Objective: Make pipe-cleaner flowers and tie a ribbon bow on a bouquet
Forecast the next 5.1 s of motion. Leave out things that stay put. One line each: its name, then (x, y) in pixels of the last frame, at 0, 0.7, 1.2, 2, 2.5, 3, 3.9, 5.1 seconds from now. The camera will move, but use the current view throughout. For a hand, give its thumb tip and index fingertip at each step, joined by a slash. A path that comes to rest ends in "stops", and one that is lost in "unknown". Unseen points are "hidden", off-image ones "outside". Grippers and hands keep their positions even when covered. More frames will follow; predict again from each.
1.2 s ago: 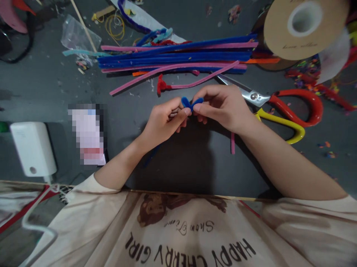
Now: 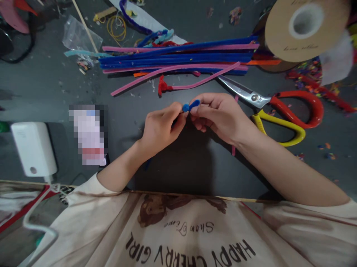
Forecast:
blue pipe cleaner with petal loops: (189, 108) (189, 115) (191, 115) (192, 115) (189, 105) (188, 106) (185, 116) (186, 107)
left hand: (184, 113)/(178, 121) (198, 122)/(186, 132) (183, 117)/(180, 126) (195, 122)/(184, 129) (198, 112)/(187, 118) (185, 102)/(182, 113) (179, 112)/(174, 123) (180, 101)/(177, 116)
right hand: (189, 111)/(191, 112) (198, 122)/(192, 131) (187, 108)/(198, 116) (194, 114)/(197, 118) (188, 107)/(195, 110) (186, 109)/(196, 113) (182, 122)/(191, 127) (182, 116)/(191, 120)

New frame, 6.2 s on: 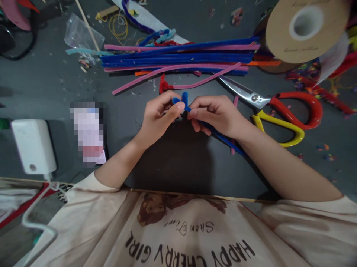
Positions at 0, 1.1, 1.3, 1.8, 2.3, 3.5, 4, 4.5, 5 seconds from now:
blue pipe cleaner with petal loops: (185, 105) (190, 108) (191, 107) (189, 105) (188, 103) (188, 112) (190, 107) stops
left hand: (187, 103)/(179, 112) (193, 115)/(187, 124) (194, 114)/(186, 124) (195, 110)/(185, 121) (189, 105)/(181, 118) (186, 102)/(181, 113) (192, 104)/(187, 116) (200, 117)/(190, 121) (199, 111)/(187, 122)
right hand: (186, 113)/(191, 121) (196, 104)/(202, 107) (198, 105)/(203, 109) (197, 100)/(203, 115) (192, 104)/(199, 108) (194, 111)/(193, 108) (196, 105)/(195, 101) (189, 112)/(194, 112) (191, 113)/(192, 116)

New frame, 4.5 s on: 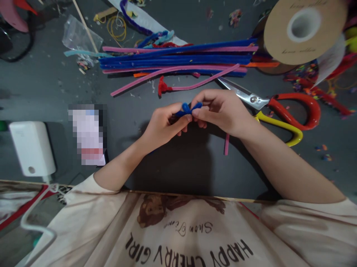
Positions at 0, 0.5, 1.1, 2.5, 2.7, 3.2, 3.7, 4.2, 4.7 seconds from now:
left hand: (199, 119)/(189, 123) (198, 114)/(185, 124) (191, 108)/(182, 120) (187, 116)/(183, 124) (188, 121)/(182, 129) (194, 111)/(189, 121) (185, 107)/(182, 121) (184, 108)/(178, 121) (187, 110)/(177, 124)
right hand: (188, 113)/(192, 113) (190, 115)/(191, 118) (189, 112)/(189, 112) (189, 106)/(192, 111) (187, 107)/(192, 114) (195, 101)/(196, 109) (188, 104)/(195, 113) (185, 111)/(193, 119) (185, 113)/(195, 118)

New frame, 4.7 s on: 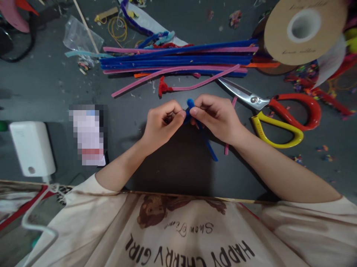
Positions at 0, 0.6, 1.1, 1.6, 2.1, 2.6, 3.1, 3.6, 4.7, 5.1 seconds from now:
blue pipe cleaner with petal loops: (189, 111) (183, 105) (182, 107) (185, 110) (189, 112) (190, 111) (191, 112) (189, 111) (189, 115) (185, 118)
left hand: (187, 110)/(178, 124) (182, 105)/(183, 111) (184, 108)/(181, 116) (185, 109)/(177, 119) (188, 117)/(181, 125) (189, 118)/(181, 125) (189, 119)/(182, 126) (187, 115)/(178, 125) (188, 110)/(186, 119) (184, 106)/(178, 118)
right hand: (185, 113)/(196, 119) (183, 115)/(189, 122) (181, 124)/(190, 129) (197, 108)/(197, 112) (197, 110)/(201, 108) (198, 110)/(200, 116) (197, 111)/(201, 120) (193, 107)/(203, 120) (193, 114)/(189, 111) (195, 116)/(191, 111)

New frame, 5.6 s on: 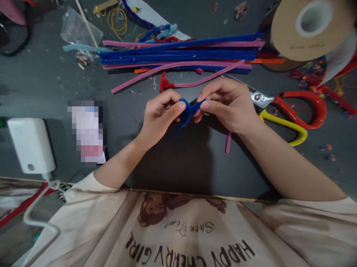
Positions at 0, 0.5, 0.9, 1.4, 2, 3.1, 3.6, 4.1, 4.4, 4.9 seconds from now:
blue pipe cleaner with petal loops: (189, 111) (191, 103) (191, 106) (188, 112) (188, 106) (189, 107) (188, 106) (191, 104) (191, 106) (188, 113)
left hand: (186, 102)/(181, 113) (194, 105)/(193, 116) (193, 110)/(185, 122) (198, 110)/(185, 126) (190, 110)/(180, 122) (189, 112)/(184, 121) (194, 109)/(186, 122) (187, 102)/(180, 118) (187, 104)/(181, 119) (186, 105)/(176, 120)
right hand: (199, 104)/(199, 101) (198, 100)/(200, 97) (190, 110)/(192, 115) (192, 119)/(186, 124) (190, 111)/(191, 112) (191, 103)/(195, 106) (197, 104)/(194, 112) (192, 100)/(197, 110) (186, 108)/(197, 115) (184, 117)/(198, 122)

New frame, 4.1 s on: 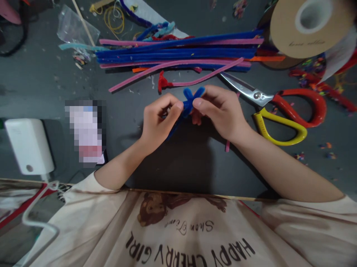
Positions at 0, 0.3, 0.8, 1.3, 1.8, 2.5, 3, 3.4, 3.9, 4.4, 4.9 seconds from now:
blue pipe cleaner with petal loops: (189, 103) (189, 105) (186, 112) (186, 116) (188, 106) (187, 103) (185, 103) (181, 103) (188, 107) stops
left hand: (185, 100)/(178, 118) (185, 103)/(180, 119) (185, 104)/(175, 119) (182, 107)/(171, 123) (184, 106)/(175, 121) (188, 104)/(183, 111) (188, 106)/(184, 111) (187, 104)/(174, 114) (190, 111)/(181, 119) (190, 112)/(179, 121) (191, 114)/(180, 122)
right hand: (190, 99)/(196, 109) (184, 107)/(195, 114) (182, 116)/(197, 121) (182, 122)/(194, 126) (184, 109)/(196, 114) (180, 116)/(192, 118) (180, 121)/(191, 123) (189, 116)/(196, 121) (195, 108)/(198, 96) (195, 106)/(197, 101) (196, 105)/(194, 103)

